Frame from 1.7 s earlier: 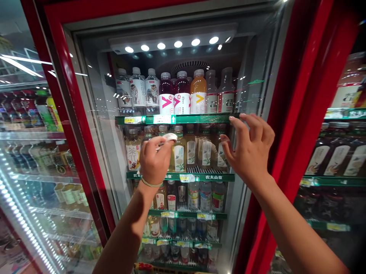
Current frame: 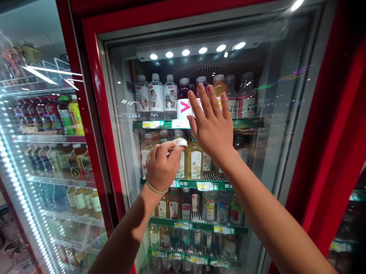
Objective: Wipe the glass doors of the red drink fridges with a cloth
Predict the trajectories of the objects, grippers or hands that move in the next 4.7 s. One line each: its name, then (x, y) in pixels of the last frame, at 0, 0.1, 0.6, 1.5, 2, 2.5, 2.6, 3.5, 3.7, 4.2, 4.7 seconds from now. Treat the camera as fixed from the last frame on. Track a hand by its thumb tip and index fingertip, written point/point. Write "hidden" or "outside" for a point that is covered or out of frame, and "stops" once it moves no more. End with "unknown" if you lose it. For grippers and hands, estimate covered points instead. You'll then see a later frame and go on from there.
white cleaning cloth: (179, 143) (167, 136) (172, 147) (161, 139) (167, 148) (169, 152) (163, 147) (169, 156) (152, 141) (158, 153) (142, 137)
left hand: (173, 147)/(178, 143) (169, 145)/(173, 141) (167, 149)/(172, 146) (162, 146)/(165, 144) (165, 151)/(169, 152) (164, 153)/(166, 156) (161, 152)/(163, 154) (166, 156)/(168, 156) (157, 151)/(160, 148) (155, 154)/(158, 151) (147, 147)/(150, 143)
right hand: (190, 118)/(187, 89) (190, 117)/(186, 89) (182, 130)/(175, 104) stops

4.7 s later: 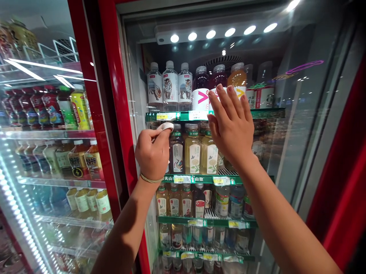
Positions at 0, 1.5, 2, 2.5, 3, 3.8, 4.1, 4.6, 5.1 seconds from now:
white cleaning cloth: (165, 127) (153, 131) (162, 139) (162, 148) (156, 148) (150, 150) (142, 137) (157, 146) (147, 132)
left hand: (171, 138)/(174, 134) (155, 143)/(158, 136) (163, 144)/(165, 139) (161, 151)/(164, 147) (155, 154)/(160, 149) (148, 151)/(150, 149) (141, 144)/(145, 141) (155, 147)/(158, 145) (150, 143)/(154, 140)
right hand: (212, 116)/(208, 89) (212, 118)/(208, 90) (211, 118)/(208, 91) (211, 119)/(208, 90) (190, 131)/(182, 103) (182, 142)/(172, 120) stops

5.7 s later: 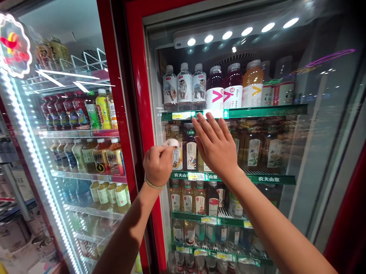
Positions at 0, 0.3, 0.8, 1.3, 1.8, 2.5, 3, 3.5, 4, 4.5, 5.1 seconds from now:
white cleaning cloth: (172, 143) (175, 151) (176, 144) (175, 140) (180, 142) (183, 141) (207, 148) (225, 148) (225, 152) (230, 161) (216, 153)
left hand: (171, 149)/(174, 148) (171, 152)/(175, 151) (177, 151)/(180, 148) (176, 147)/(180, 145) (181, 148)/(185, 147) (188, 148)/(189, 147) (208, 155)/(212, 154) (224, 159)/(228, 150) (220, 154)/(223, 147) (195, 157)/(200, 148) (195, 158)/(195, 143)

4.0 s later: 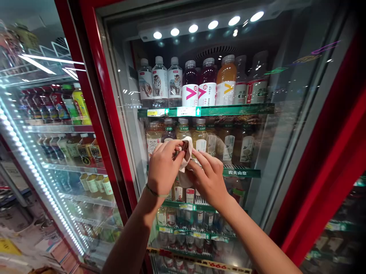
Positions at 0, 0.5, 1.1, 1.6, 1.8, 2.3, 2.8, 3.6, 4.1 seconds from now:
white cleaning cloth: (186, 151) (186, 159) (175, 152) (183, 153) (180, 147) (180, 155) (191, 145) (184, 153) (191, 152)
left hand: (181, 152)/(183, 146) (160, 155)/(163, 146) (162, 155)/(159, 142) stops
right hand: (190, 169)/(188, 162) (187, 155)/(179, 144) (182, 158)/(174, 144) (185, 157)/(178, 144) (186, 156)/(179, 143) (183, 157)/(175, 145) (193, 155)/(188, 143) (189, 158)/(185, 145) (189, 158)/(185, 146)

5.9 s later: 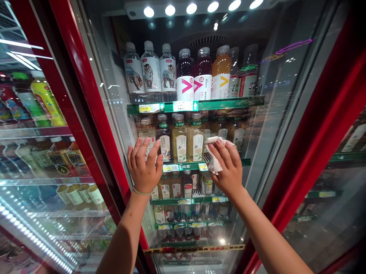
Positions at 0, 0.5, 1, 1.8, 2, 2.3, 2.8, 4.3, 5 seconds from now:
white cleaning cloth: (215, 155) (221, 146) (185, 155) (190, 158) (184, 150) (201, 145) (196, 149) (261, 141) (270, 141)
left hand: (160, 155)/(159, 142) (160, 155)/(159, 142) (160, 155)/(159, 142) (160, 155)/(159, 142) (160, 155)/(159, 143) (159, 156)/(159, 143) (161, 155)/(161, 142) (213, 152)/(221, 141) (213, 153)/(220, 142)
right hand: (206, 161)/(209, 143) (211, 160)/(218, 141) (185, 165)/(182, 148) (185, 166)/(182, 148) (184, 162)/(182, 144) (194, 159)/(195, 142) (198, 159)/(198, 141) (255, 148)/(263, 133) (270, 149)/(277, 133)

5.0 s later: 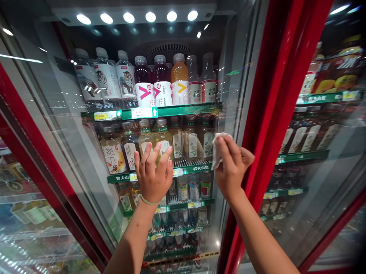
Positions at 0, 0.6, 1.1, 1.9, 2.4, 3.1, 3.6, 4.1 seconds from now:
white cleaning cloth: (218, 148) (228, 152) (231, 150) (227, 160) (231, 153) (228, 157) (204, 157) (208, 162)
left hand: (168, 161)/(170, 150) (169, 161)/(177, 153) (208, 162)/(218, 154) (208, 163)/(217, 155) (208, 163)/(216, 156) (196, 163)/(204, 154) (189, 165)/(195, 157) (183, 164)/(189, 156)
right hand: (221, 155)/(220, 140) (233, 158)/(230, 138) (236, 162)/(232, 143) (234, 168)/(229, 148) (235, 166)/(229, 148) (228, 170)/(225, 151) (213, 170)/(209, 155) (215, 169)/(209, 153)

